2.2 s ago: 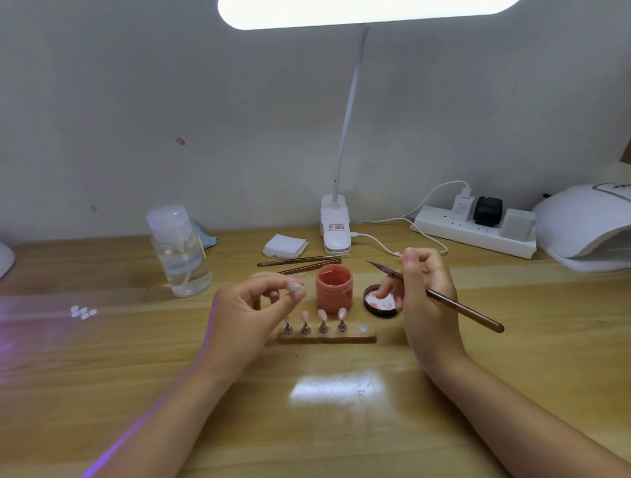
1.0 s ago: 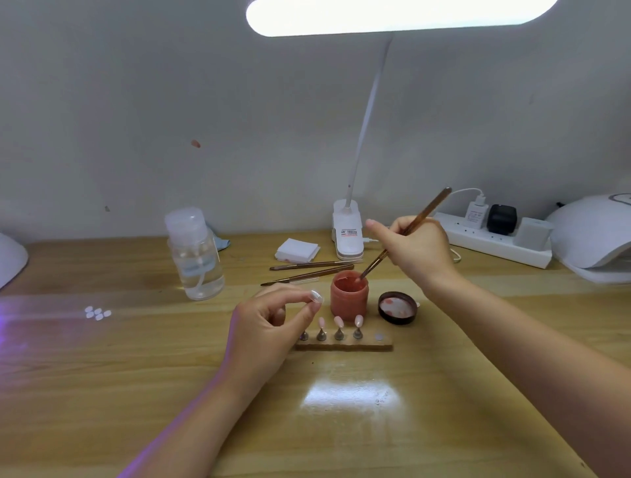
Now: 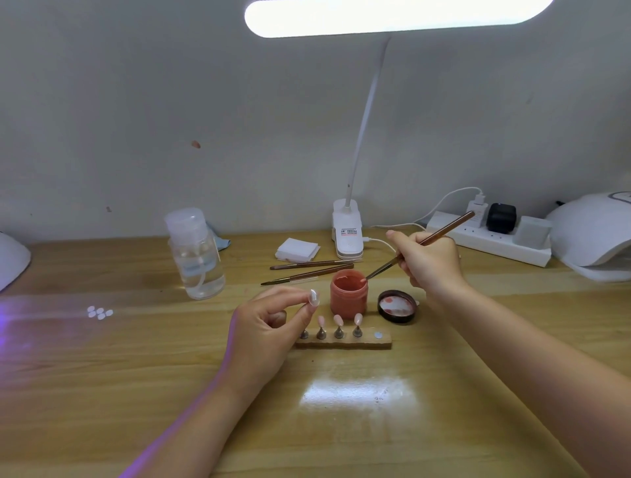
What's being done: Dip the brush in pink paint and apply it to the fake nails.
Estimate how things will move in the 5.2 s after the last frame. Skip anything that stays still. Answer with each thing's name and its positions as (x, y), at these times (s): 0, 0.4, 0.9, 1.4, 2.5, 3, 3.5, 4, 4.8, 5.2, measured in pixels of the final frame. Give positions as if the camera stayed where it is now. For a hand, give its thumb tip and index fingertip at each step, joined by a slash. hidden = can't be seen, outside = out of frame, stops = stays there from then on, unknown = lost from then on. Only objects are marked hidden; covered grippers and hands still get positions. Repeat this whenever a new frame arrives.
copper-handled nail brush: (418, 246) (437, 256) (406, 337) (404, 345) (407, 341) (413, 336) (414, 340) (412, 348) (418, 349) (413, 352)
fake nail on a small metal peg: (314, 297) (316, 299) (319, 304) stops
right hand: (389, 230)/(398, 255) (416, 218)/(400, 248) (357, 290)/(343, 305) (355, 297)/(343, 317) (372, 291)/(345, 316) (379, 286)/(352, 310) (380, 288)/(352, 316) (375, 294)/(349, 318) (377, 294)/(354, 324) (372, 297)/(352, 327)

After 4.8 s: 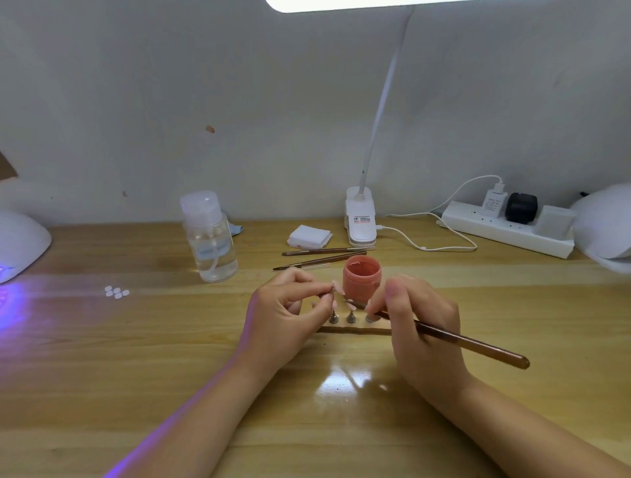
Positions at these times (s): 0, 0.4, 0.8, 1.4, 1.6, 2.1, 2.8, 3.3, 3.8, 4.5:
copper-handled nail brush: (435, 332) (430, 335) (434, 335) (428, 323) (438, 324) (437, 327) (422, 324) (415, 322) (424, 321) (443, 323)
right hand: (394, 276)/(368, 307) (388, 279)/(366, 309) (391, 278)/(368, 311) (394, 270)/(366, 298) (394, 273)/(367, 308) (392, 274)/(367, 309) (384, 270)/(363, 297) (377, 270)/(360, 297) (387, 269)/(364, 299) (392, 271)/(368, 305)

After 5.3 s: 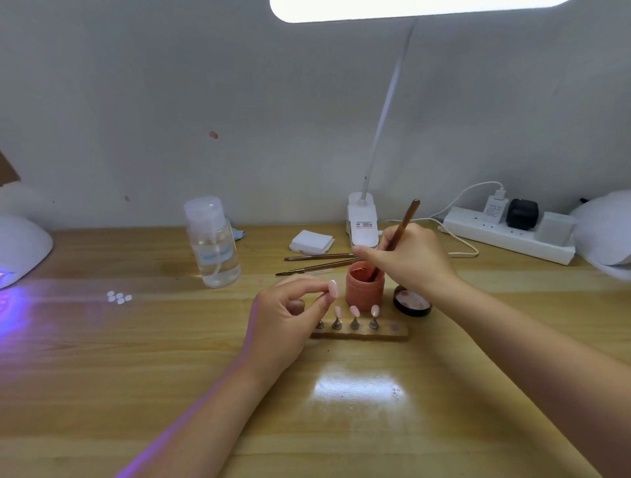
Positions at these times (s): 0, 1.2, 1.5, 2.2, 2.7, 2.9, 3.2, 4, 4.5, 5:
copper-handled nail brush: (393, 240) (456, 242) (430, 325) (413, 335) (416, 342) (430, 349) (427, 341) (412, 337) (417, 338) (433, 341)
right hand: (349, 240)/(377, 258) (422, 205)/(420, 248) (390, 274)/(363, 294) (377, 283)/(359, 300) (378, 285)/(360, 308) (386, 287)/(364, 312) (381, 284)/(362, 310) (371, 286)/(356, 304) (369, 289)/(361, 310) (382, 289)/(367, 316)

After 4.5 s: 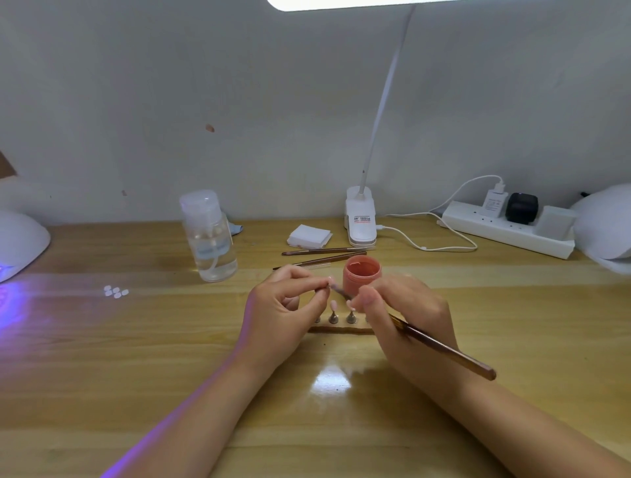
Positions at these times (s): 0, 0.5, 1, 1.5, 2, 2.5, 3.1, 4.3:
copper-handled nail brush: (412, 331) (429, 335) (436, 335) (433, 330) (434, 323) (432, 322) (416, 322) (395, 308)
fake nail on a small metal peg: (329, 283) (330, 282) (329, 283) (328, 284) (329, 286) (329, 285) (331, 284) (342, 292)
left hand: (328, 288)/(338, 277) (327, 288)/(339, 278) (329, 288)/(337, 282) (330, 286)/(337, 278) (331, 289)/(338, 279) (331, 288)/(339, 279) (329, 288)/(340, 281) (343, 301)/(349, 286)
right hand: (364, 282)/(357, 303) (377, 282)/(363, 309) (386, 280)/(363, 311) (386, 278)/(358, 306) (394, 275)/(361, 306) (391, 272)/(358, 301) (376, 273)/(354, 289) (334, 300)/(355, 276)

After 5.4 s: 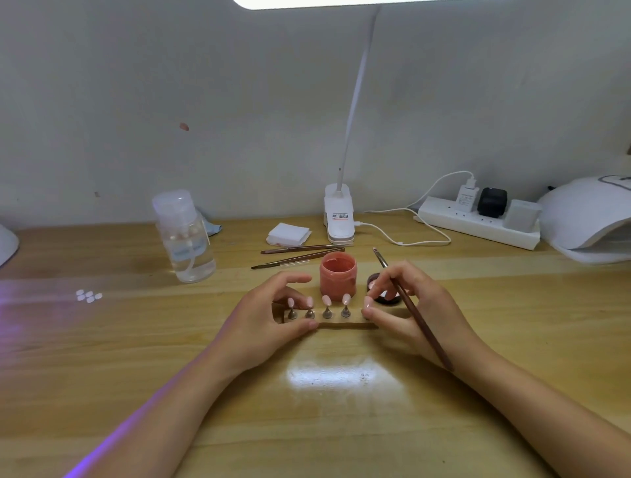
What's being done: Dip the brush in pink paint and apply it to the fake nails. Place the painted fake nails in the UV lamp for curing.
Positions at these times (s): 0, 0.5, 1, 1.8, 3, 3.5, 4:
copper-handled nail brush: (412, 309) (422, 317) (383, 348) (386, 337) stops
fake nail on a small metal peg: (368, 304) (371, 303) (356, 266) (407, 284) outside hidden hidden
wooden holder with fake nails: (330, 318) (332, 316) (321, 288) (382, 288) outside outside outside
left hand: (319, 324)/(317, 280) (320, 317)/(310, 273) (311, 300)/(288, 261) (349, 306)/(329, 254) (549, 244)/(574, 245) outside (628, 184)/outside
right hand: (361, 310)/(374, 293) (393, 306)/(389, 290) (382, 318)/(362, 313) (395, 310)/(392, 286) outside outside outside

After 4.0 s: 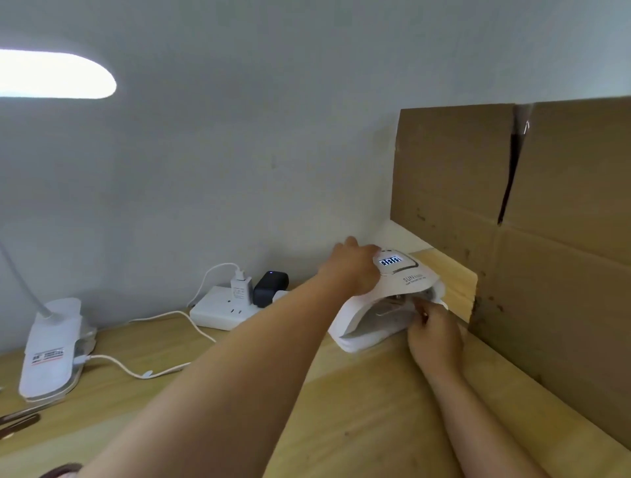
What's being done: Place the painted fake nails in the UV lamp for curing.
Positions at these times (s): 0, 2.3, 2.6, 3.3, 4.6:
wooden holder with fake nails: (399, 304) (358, 368) hidden hidden hidden
left hand: (371, 262)/(376, 246) (124, 298)/(204, 269) unknown

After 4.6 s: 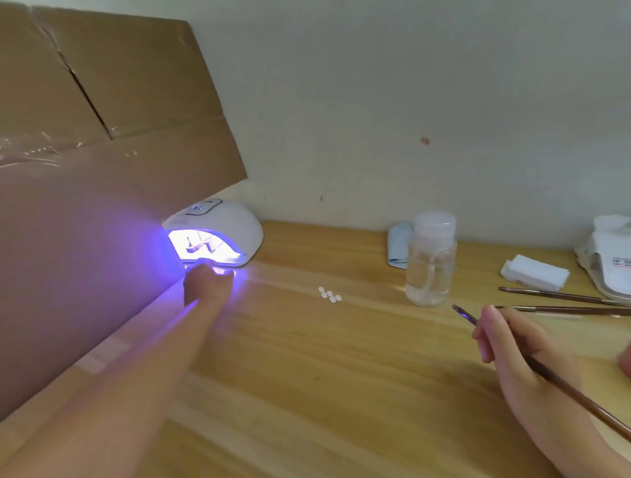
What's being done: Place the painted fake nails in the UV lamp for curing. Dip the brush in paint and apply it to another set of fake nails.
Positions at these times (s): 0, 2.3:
copper-handled nail brush: (547, 375) (565, 384)
wooden holder with fake nails: (202, 249) (315, 339)
left hand: (222, 273)/(211, 265) (284, 343)/(287, 349)

